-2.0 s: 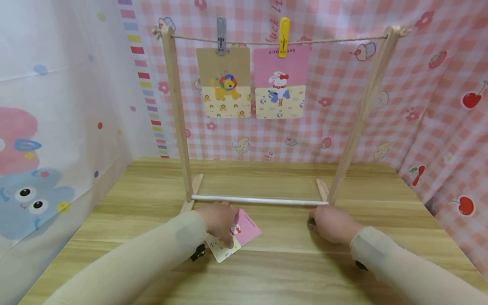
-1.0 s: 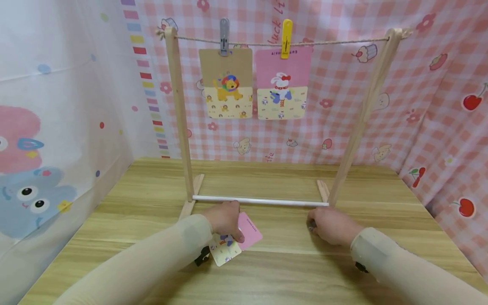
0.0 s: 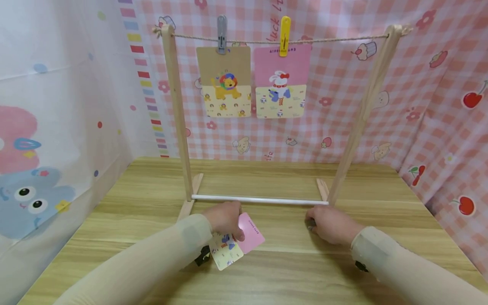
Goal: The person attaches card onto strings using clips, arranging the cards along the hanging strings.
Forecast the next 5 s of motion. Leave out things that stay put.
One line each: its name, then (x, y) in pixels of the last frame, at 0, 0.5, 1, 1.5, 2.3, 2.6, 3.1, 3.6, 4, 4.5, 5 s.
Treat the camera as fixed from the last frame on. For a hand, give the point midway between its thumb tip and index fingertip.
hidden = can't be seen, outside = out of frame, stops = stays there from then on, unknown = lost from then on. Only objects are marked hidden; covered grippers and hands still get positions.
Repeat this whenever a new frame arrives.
pink and cream cartoon card: (236, 241) (237, 241) (238, 241) (241, 239) (253, 228) (258, 222) (264, 210) (272, 195) (277, 180) (285, 157) (294, 136)
gray plastic clip: (311, 222) (311, 221) (311, 219) (312, 214) (314, 204) (317, 198) (317, 190) (319, 180) (323, 171) (331, 153) (340, 133)
left hand: (241, 226) (241, 225) (244, 218) (249, 213) (253, 201) (254, 197) (257, 190) (261, 178) (265, 165) (270, 145) (277, 125)
right hand: (305, 225) (304, 220) (304, 218) (305, 213) (305, 203) (307, 196) (310, 188) (311, 180) (316, 171) (324, 153) (334, 133)

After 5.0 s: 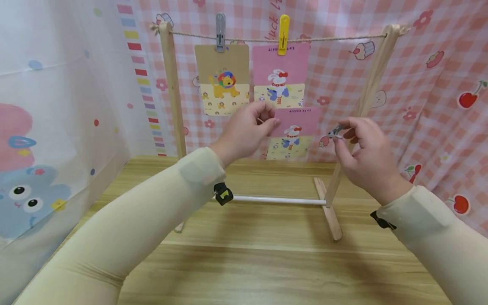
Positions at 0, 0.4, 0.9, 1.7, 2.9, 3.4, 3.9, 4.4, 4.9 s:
pink and cream cartoon card: (292, 135) (301, 119) (311, 100) (322, 82) (323, 74) stops
gray plastic clip: (338, 132) (345, 114) (353, 87) (359, 41) (351, 36) (351, 38) (351, 41) (350, 42) (347, 44)
left hand: (276, 124) (284, 110) (294, 90) (307, 72) (309, 64) stops
right hand: (332, 132) (340, 114) (348, 87) (355, 42) (352, 34) (352, 36) (353, 40) (349, 42) (344, 44)

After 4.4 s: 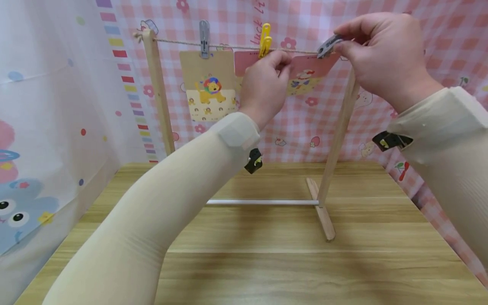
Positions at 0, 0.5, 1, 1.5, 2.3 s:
right hand: (328, 47) (324, 48) (323, 47) (324, 41) (326, 35)

